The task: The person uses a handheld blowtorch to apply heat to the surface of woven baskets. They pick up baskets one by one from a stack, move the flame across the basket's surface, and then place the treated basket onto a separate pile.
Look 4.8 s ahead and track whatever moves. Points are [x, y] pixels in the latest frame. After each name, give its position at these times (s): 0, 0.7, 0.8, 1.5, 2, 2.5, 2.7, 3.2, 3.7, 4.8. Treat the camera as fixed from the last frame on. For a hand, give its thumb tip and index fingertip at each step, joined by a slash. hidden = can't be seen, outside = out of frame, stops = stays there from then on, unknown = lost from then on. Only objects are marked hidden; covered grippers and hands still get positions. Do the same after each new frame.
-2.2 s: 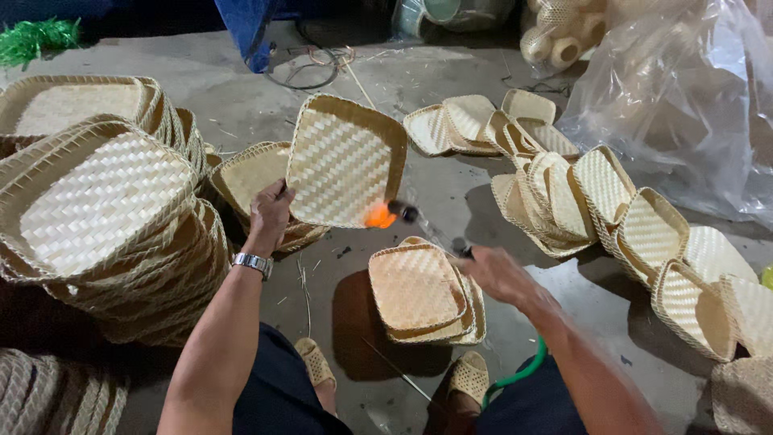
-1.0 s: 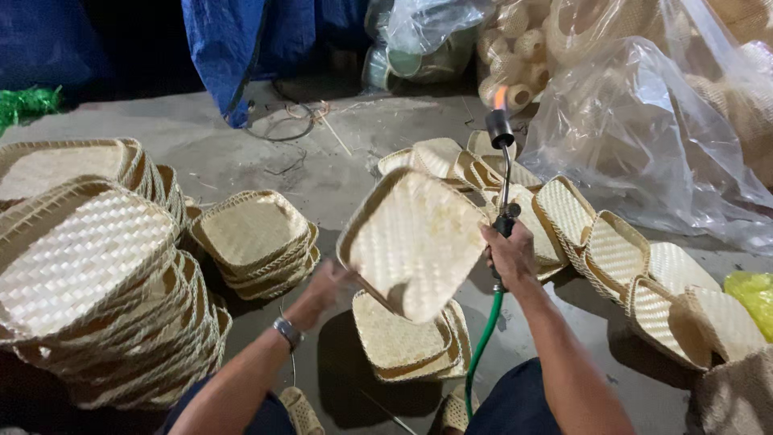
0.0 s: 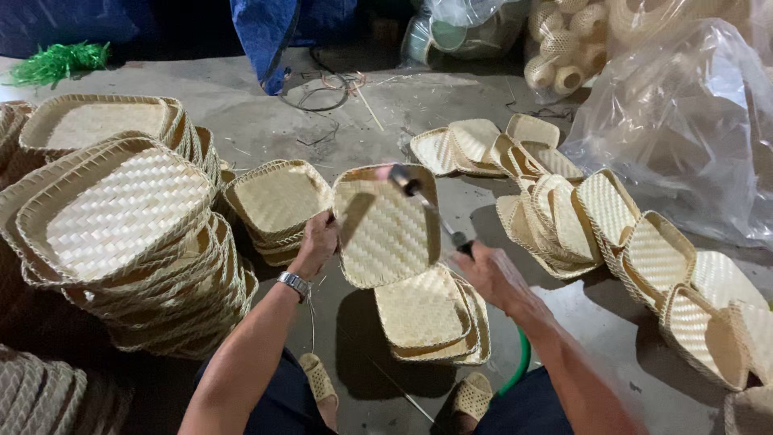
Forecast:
blowtorch with green hose: [437, 217] [422, 216] [444, 205] [462, 217] [451, 235] [445, 233] [455, 219] [436, 229] [424, 231] [448, 226]
square woven basket: [385, 225] [379, 211] [377, 206] [359, 187] [339, 167] [341, 165] [351, 176] [370, 211] [367, 229] [360, 221]
left hand: [340, 219]/[338, 230] [333, 208]/[334, 206] [332, 206]/[333, 207] [314, 195]/[312, 193] [298, 187]/[289, 179] [298, 188]/[293, 178] [307, 190]/[305, 187] [328, 205]/[324, 181] [348, 226]/[349, 203] [319, 210]/[319, 221]
right hand: [454, 256]/[469, 268] [448, 250]/[460, 258] [458, 243]/[475, 257] [475, 251]/[496, 267] [468, 265]/[491, 278] [461, 265]/[481, 279] [467, 254]/[485, 273] [457, 264]/[471, 271] [450, 264]/[463, 267] [467, 261]/[477, 279]

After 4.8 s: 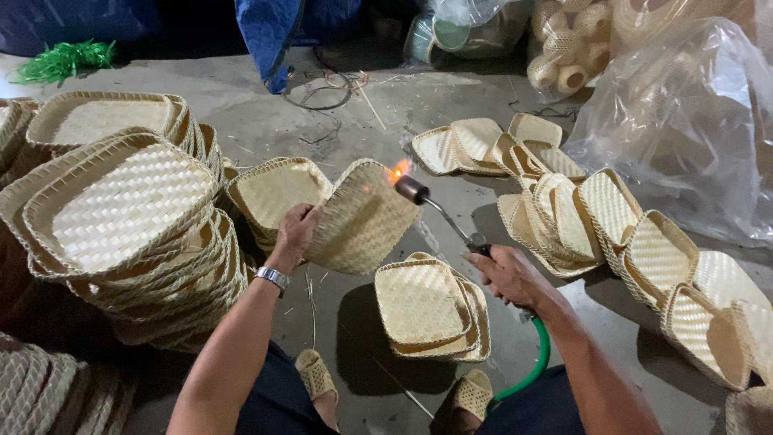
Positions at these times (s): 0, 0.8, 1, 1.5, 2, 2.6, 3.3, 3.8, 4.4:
blowtorch with green hose: [448, 221] [457, 216] [425, 218] [412, 226] [413, 232] [443, 218] [455, 212] [460, 207] [444, 200]
square woven basket: [361, 217] [355, 196] [363, 199] [362, 178] [339, 141] [328, 134] [320, 147] [335, 165] [357, 184]
left hand: [320, 206]/[320, 218] [302, 201]/[308, 202] [318, 208]/[327, 209] [316, 197]/[324, 194] [298, 181]/[303, 173] [282, 183]/[287, 172] [264, 182]/[269, 175] [268, 187]/[270, 179] [295, 189]/[299, 186]
right hand: [468, 255]/[478, 273] [474, 251]/[489, 272] [453, 254]/[463, 269] [442, 262]/[454, 273] [444, 268]/[456, 273] [473, 253]/[479, 261] [483, 249]/[498, 271] [485, 243]/[498, 268] [473, 235]/[483, 256]

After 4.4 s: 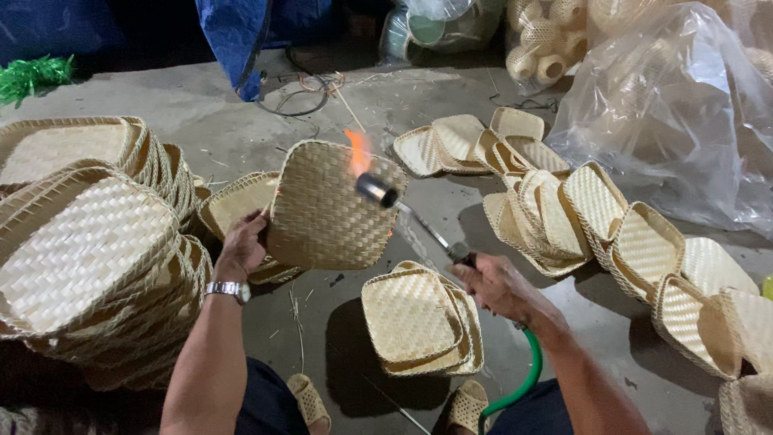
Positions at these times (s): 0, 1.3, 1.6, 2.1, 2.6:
blowtorch with green hose: [425, 227] [470, 222] [476, 221] [479, 226] [477, 256]
square woven basket: [335, 205] [260, 213] stops
square woven basket: [411, 315] [411, 315] [414, 315] [403, 315] [379, 232]
left hand: [267, 216]/[271, 212] [326, 281]/[311, 274] [379, 318]/[360, 313] [385, 335]/[368, 328] [333, 261]/[329, 258]
right hand: [458, 266]/[469, 287] [490, 266]/[508, 290] [495, 265]/[508, 284] [498, 269]/[510, 284] [490, 282]/[511, 299]

